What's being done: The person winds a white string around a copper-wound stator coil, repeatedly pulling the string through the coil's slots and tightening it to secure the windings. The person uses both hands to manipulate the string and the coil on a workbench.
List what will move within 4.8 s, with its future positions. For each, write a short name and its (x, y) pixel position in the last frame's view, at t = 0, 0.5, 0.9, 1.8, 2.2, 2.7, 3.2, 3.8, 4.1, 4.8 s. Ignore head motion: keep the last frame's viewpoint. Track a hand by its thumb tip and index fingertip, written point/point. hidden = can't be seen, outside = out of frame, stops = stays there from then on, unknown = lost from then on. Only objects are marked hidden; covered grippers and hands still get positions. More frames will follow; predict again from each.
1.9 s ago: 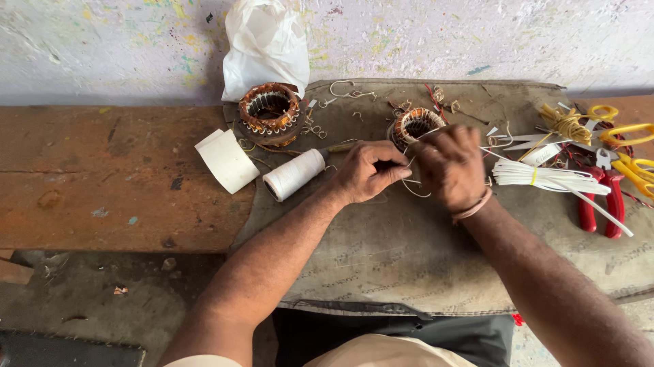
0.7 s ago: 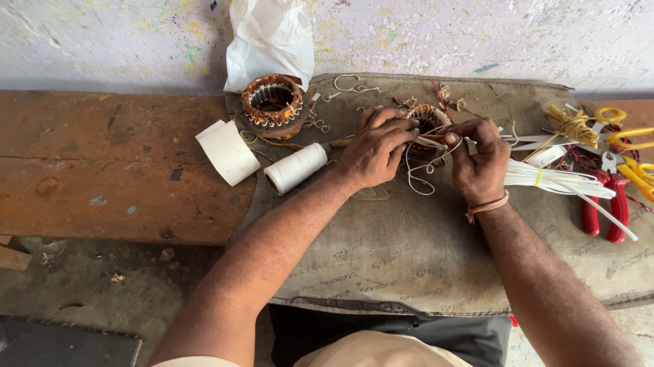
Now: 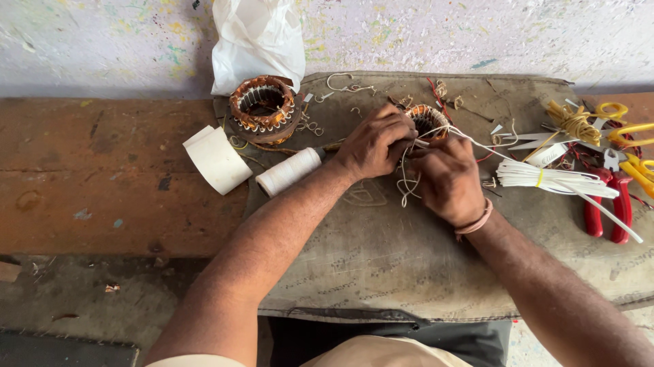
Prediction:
white string: (408, 181) (405, 187) (410, 183) (405, 168) (451, 114) (435, 119) (437, 115) (426, 133) stops
right hand: (421, 171)/(412, 165) (413, 181)/(409, 166) (442, 131)/(433, 114) (435, 134)/(426, 130) (488, 78)/(490, 67) (454, 95)/(442, 93) (460, 77)/(449, 94) (439, 75)/(441, 94) (446, 71)/(446, 90) (447, 70)/(444, 91)

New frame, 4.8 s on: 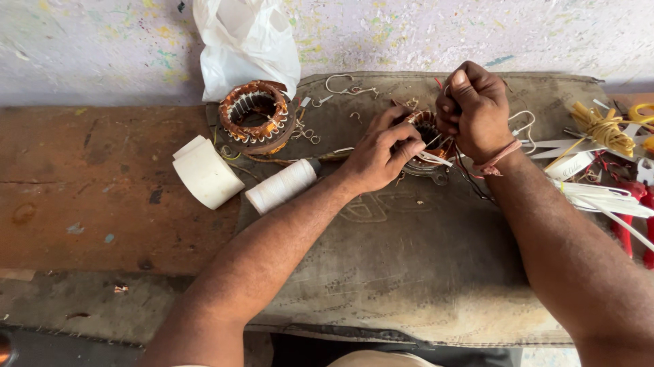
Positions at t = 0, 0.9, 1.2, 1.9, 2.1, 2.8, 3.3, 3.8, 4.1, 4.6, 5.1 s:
white string: (435, 140) (436, 141) (437, 138) (438, 139) (437, 143) (435, 144) (439, 146) (442, 163) (442, 159) (443, 161) (442, 165)
left hand: (421, 146)/(416, 141) (418, 171)/(414, 144) (420, 180)/(417, 142) (421, 179)/(417, 149) (413, 180)/(412, 150) (421, 161)/(418, 148) (422, 155)/(415, 143) (420, 177)/(422, 142) (422, 175)/(426, 146) (418, 164)/(414, 159) (422, 159)/(414, 156)
right hand: (458, 69)/(455, 93) (450, 73)/(451, 95) (440, 80)/(444, 98) (459, 66)/(455, 90) (452, 71)/(450, 95) (464, 85)/(459, 105) (459, 112)/(456, 131) (438, 147)/(422, 151) (438, 145)/(433, 160) (441, 148)/(438, 164) (441, 155)/(442, 167)

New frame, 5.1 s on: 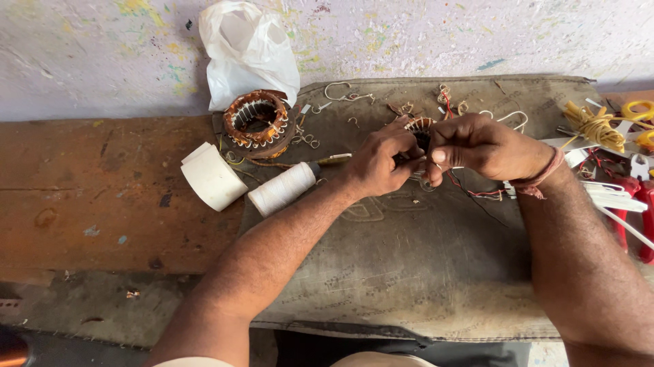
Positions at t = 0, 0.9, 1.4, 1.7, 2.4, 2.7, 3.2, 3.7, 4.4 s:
white string: (437, 165) (430, 158) (431, 157) (440, 157) (493, 140) (494, 153) (469, 206) (448, 208) (451, 206)
left hand: (420, 160)/(412, 157) (434, 163)/(421, 156) (415, 175)/(423, 128) (425, 178)/(426, 126) (393, 172)/(402, 169) (392, 193)/(387, 193) (389, 219)/(395, 202) (403, 178)/(418, 167) (405, 186)/(403, 202)
right hand: (436, 155)/(437, 167) (442, 161)/(444, 170) (453, 153)/(450, 162) (448, 152)/(450, 153) (647, 44)/(616, 67) outside/(629, 62) (557, 60)/(541, 47) (458, 161)/(441, 172) (475, 140)/(463, 144)

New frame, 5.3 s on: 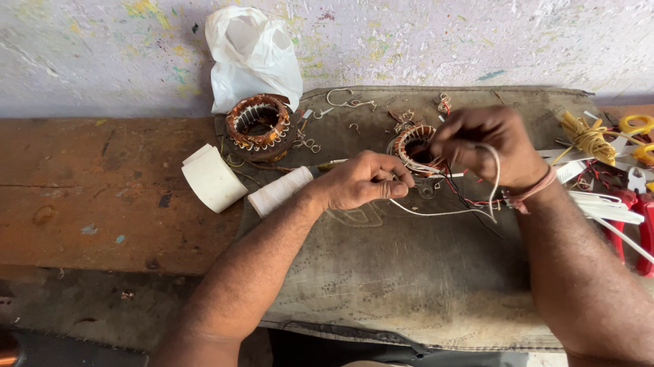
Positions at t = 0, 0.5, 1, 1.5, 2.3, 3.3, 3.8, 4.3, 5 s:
white string: (460, 212) (437, 204) (435, 210) (463, 215) (461, 219) (459, 220) (458, 220) (457, 221) (453, 225)
left hand: (402, 192)/(408, 187) (394, 157)/(395, 172) (392, 166)/(390, 176) (397, 180)/(386, 183) (392, 188)/(381, 193) (392, 189)/(381, 193) (393, 190)/(381, 194) (394, 191)/(384, 194) (406, 203)/(392, 196)
right hand: (436, 149)/(437, 144) (405, 177)/(403, 169) (400, 191)/(408, 186) (467, 166)/(468, 165) (444, 192)/(452, 193) (442, 188)/(442, 189) (441, 185)/(442, 184) (435, 189)/(434, 183) (429, 200)/(437, 191)

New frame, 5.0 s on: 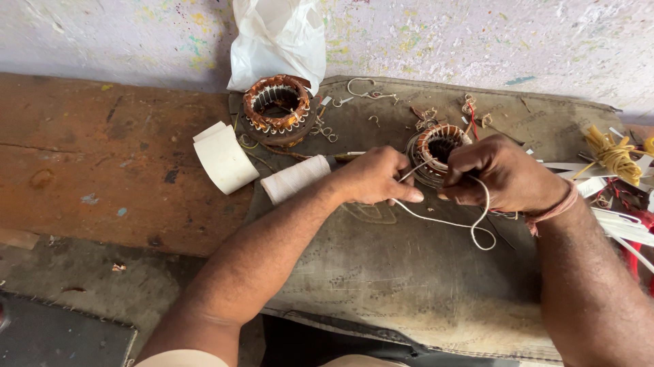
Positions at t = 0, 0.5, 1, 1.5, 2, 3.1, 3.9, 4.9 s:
white string: (468, 225) (464, 225) (484, 234) (475, 225) (484, 229) (464, 215) (463, 213) (460, 210)
left hand: (420, 200)/(405, 191) (424, 185)/(421, 178) (426, 184)/(422, 177) (421, 179)/(415, 169) (430, 174)/(430, 169) (420, 172)/(412, 168) (421, 168)/(414, 164) (412, 185)/(410, 180)
right hand: (446, 198)/(456, 190) (444, 204)/(448, 192) (467, 255)/(428, 227) (483, 209)/(469, 204) (472, 229)/(442, 226) (453, 152)/(438, 146) (440, 158)/(432, 155) (512, 105)/(511, 109)

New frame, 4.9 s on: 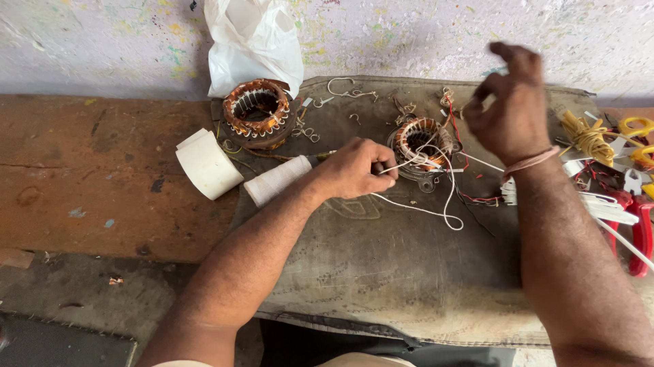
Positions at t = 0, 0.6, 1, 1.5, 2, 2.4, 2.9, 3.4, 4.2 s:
white string: (442, 204) (414, 180) (418, 196) (413, 203) (409, 182) (416, 165) (408, 170) (425, 213) (472, 206)
left hand: (395, 182)/(393, 177) (383, 189)/(390, 183) (390, 233)/(400, 228) (388, 218)/(387, 211) (379, 201)/(379, 201) (387, 212)/(395, 208) (379, 198)/(403, 191) (412, 204)/(426, 203) (431, 188)/(433, 181)
right hand: (487, 100)/(485, 104) (525, 90)/(526, 82) (436, 146)/(419, 139) (444, 145)/(431, 141) (476, 110)/(470, 107) (505, 77)/(513, 73) (472, 112)/(474, 104) (450, 198)/(452, 193) (509, 193)/(499, 190)

